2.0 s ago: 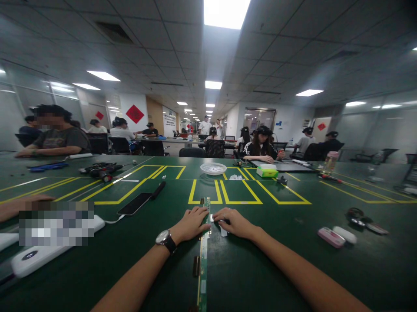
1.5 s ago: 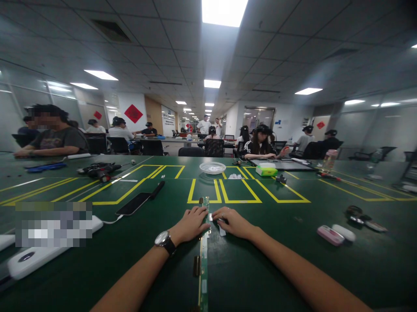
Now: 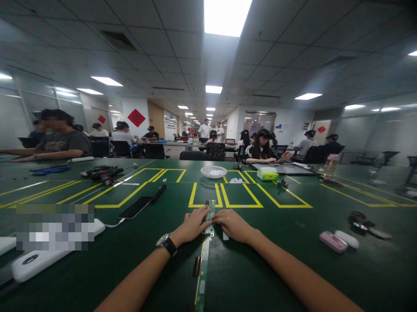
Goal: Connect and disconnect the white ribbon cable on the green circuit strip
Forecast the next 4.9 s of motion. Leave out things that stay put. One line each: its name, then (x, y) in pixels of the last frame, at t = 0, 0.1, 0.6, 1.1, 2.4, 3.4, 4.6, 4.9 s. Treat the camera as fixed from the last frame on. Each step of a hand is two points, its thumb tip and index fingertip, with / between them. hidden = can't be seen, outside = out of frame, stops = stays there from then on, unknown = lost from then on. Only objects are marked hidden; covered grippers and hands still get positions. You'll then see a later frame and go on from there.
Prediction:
green circuit strip: (206, 244) (209, 239) (229, 212) (229, 211) (210, 245) stops
white ribbon cable: (225, 235) (229, 230) (249, 217) (249, 217) (246, 219) (227, 236) stops
left hand: (211, 222)/(212, 211) (210, 222)/(211, 211) (211, 222)/(211, 212) (211, 223)/(213, 213) (213, 231)/(212, 215) (214, 231)/(214, 216) unknown
right hand: (222, 225)/(212, 225) (227, 218)/(219, 218) (252, 207)/(249, 206) (252, 208)/(246, 204) (244, 209)/(243, 213) (221, 225)/(217, 226) stops

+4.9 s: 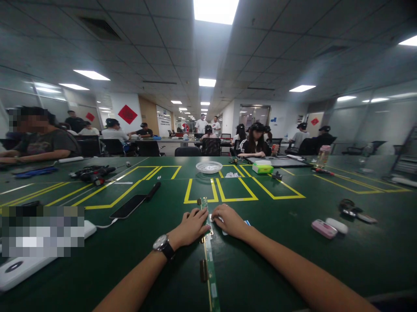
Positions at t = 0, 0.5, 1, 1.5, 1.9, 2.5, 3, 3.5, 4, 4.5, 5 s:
green circuit strip: (207, 243) (207, 243) (207, 242) (207, 244) (207, 244) (207, 243) (211, 236) (227, 209) (228, 209) (228, 208) (231, 217)
white ribbon cable: (224, 231) (224, 232) (223, 233) (224, 232) (225, 232) (224, 232) (228, 229) (246, 211) (244, 208) (245, 208) (250, 215)
left hand: (211, 226)/(211, 213) (210, 226)/(212, 213) (209, 226)/(211, 213) (211, 225)/(211, 212) (211, 225)/(211, 212) (211, 224)/(211, 212) (207, 213)/(206, 202) (208, 216)/(208, 205) (210, 220)/(210, 208) (211, 222)/(211, 212) (209, 216)/(211, 207)
right hand: (215, 219)/(212, 221) (215, 220)/(211, 221) (215, 219)/(210, 221) (215, 220)/(211, 221) (214, 220)/(211, 222) (214, 220)/(212, 222) (221, 214)/(214, 216) (246, 201)/(243, 201) (246, 204)/(239, 197) (246, 203)/(239, 196) (245, 201)/(241, 202)

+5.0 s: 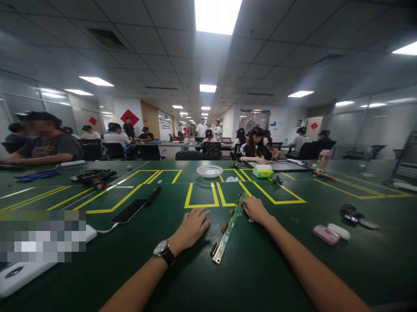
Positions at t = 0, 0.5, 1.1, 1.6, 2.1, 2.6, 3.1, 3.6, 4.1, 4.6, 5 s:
green circuit strip: (232, 222) (233, 223) (225, 236) (209, 249) (209, 249) (209, 249) (210, 249) (210, 250) (210, 249) (210, 249) (212, 240)
white ribbon cable: (251, 220) (251, 220) (267, 223) (265, 225) (262, 222) (236, 228) (227, 234) (227, 235) (227, 236) (227, 235) (232, 230)
left hand: (210, 221)/(212, 212) (212, 222)/(213, 213) (212, 224)/(212, 213) (210, 230)/(210, 219) (208, 228)/(208, 216) (209, 228)/(210, 216) (212, 231)/(211, 217) (212, 231)/(212, 217) (213, 230)/(214, 216) (213, 230)/(213, 215) (211, 221)/(209, 207)
right hand: (246, 206)/(242, 207) (246, 207)/(239, 206) (236, 213)/(226, 212) (229, 212)/(224, 212) (232, 212)/(230, 211) (229, 218)/(228, 218) (220, 224)/(217, 223) (219, 224)/(216, 223) (219, 225)/(215, 223) (220, 225)/(214, 221) (229, 217)/(221, 217)

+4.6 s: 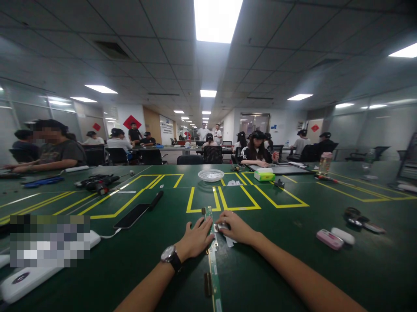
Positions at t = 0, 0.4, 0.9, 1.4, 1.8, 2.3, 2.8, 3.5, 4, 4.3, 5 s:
green circuit strip: (212, 254) (214, 245) (230, 214) (228, 213) (226, 212) (221, 243) (212, 250) stops
white ribbon cable: (229, 240) (234, 234) (244, 221) (243, 219) (243, 219) (249, 213) (241, 217) (230, 222) (227, 236) stops
left hand: (215, 234)/(215, 219) (212, 225)/(211, 211) (214, 226)/(213, 213) (214, 228)/(214, 216) (215, 230)/(216, 217) (215, 231)/(216, 217) (214, 236)/(214, 222) stops
right hand: (221, 230)/(216, 225) (230, 221)/(223, 222) (245, 210)/(241, 210) (245, 213)/(238, 207) (245, 214)/(236, 206) (233, 223)/(224, 222) (235, 216)/(233, 217) (231, 218)/(227, 214) (221, 226)/(217, 226) (222, 228)/(217, 228) (222, 229)/(216, 229)

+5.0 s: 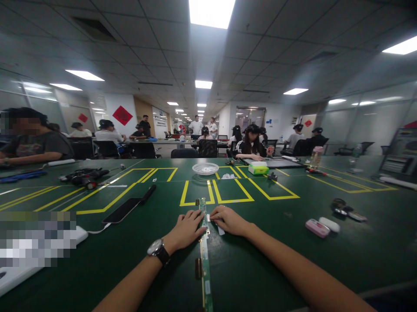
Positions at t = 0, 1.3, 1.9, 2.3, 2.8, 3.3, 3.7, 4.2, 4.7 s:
green circuit strip: (204, 242) (202, 241) (222, 205) (222, 205) (206, 233) (201, 239) (202, 240) stops
white ribbon cable: (220, 230) (221, 232) (241, 209) (241, 210) (248, 207) (253, 204) (242, 212) (227, 223) (220, 229)
right hand: (216, 221)/(209, 221) (217, 221)/(205, 221) (245, 202)/(241, 200) (245, 203)/(238, 198) (226, 215)/(217, 214) (231, 205)/(229, 205) (229, 210)/(224, 211) (223, 214)/(222, 214) (214, 220)/(212, 219)

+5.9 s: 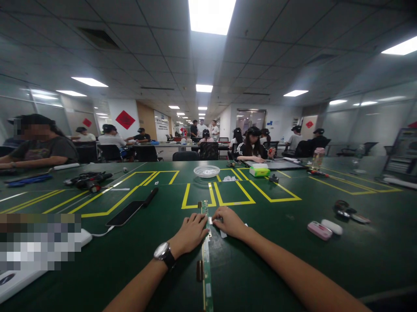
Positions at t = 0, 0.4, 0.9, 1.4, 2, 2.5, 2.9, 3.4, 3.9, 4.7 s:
green circuit strip: (205, 244) (207, 244) (206, 245) (206, 244) (206, 246) (206, 245) (205, 244) (224, 210) (222, 212) (205, 243)
white ribbon cable: (223, 233) (223, 233) (223, 232) (223, 233) (224, 233) (223, 233) (224, 233) (241, 213) (241, 214) hidden
left hand: (210, 229)/(211, 218) (210, 229)/(210, 219) (210, 229)/(211, 219) (210, 230)/(212, 219) (210, 229)/(211, 219) (210, 229)/(212, 219) (210, 225)/(212, 214) (208, 222)/(209, 212) (208, 224)/(210, 210) (208, 229)/(208, 219)
right hand: (215, 222)/(213, 221) (215, 222)/(213, 222) (214, 222)/(213, 223) (214, 222)/(212, 223) (214, 222)/(211, 224) (215, 222)/(211, 223) (218, 221)/(209, 221) (242, 204)/(239, 205) (244, 206)/(236, 202) (236, 206)/(236, 209)

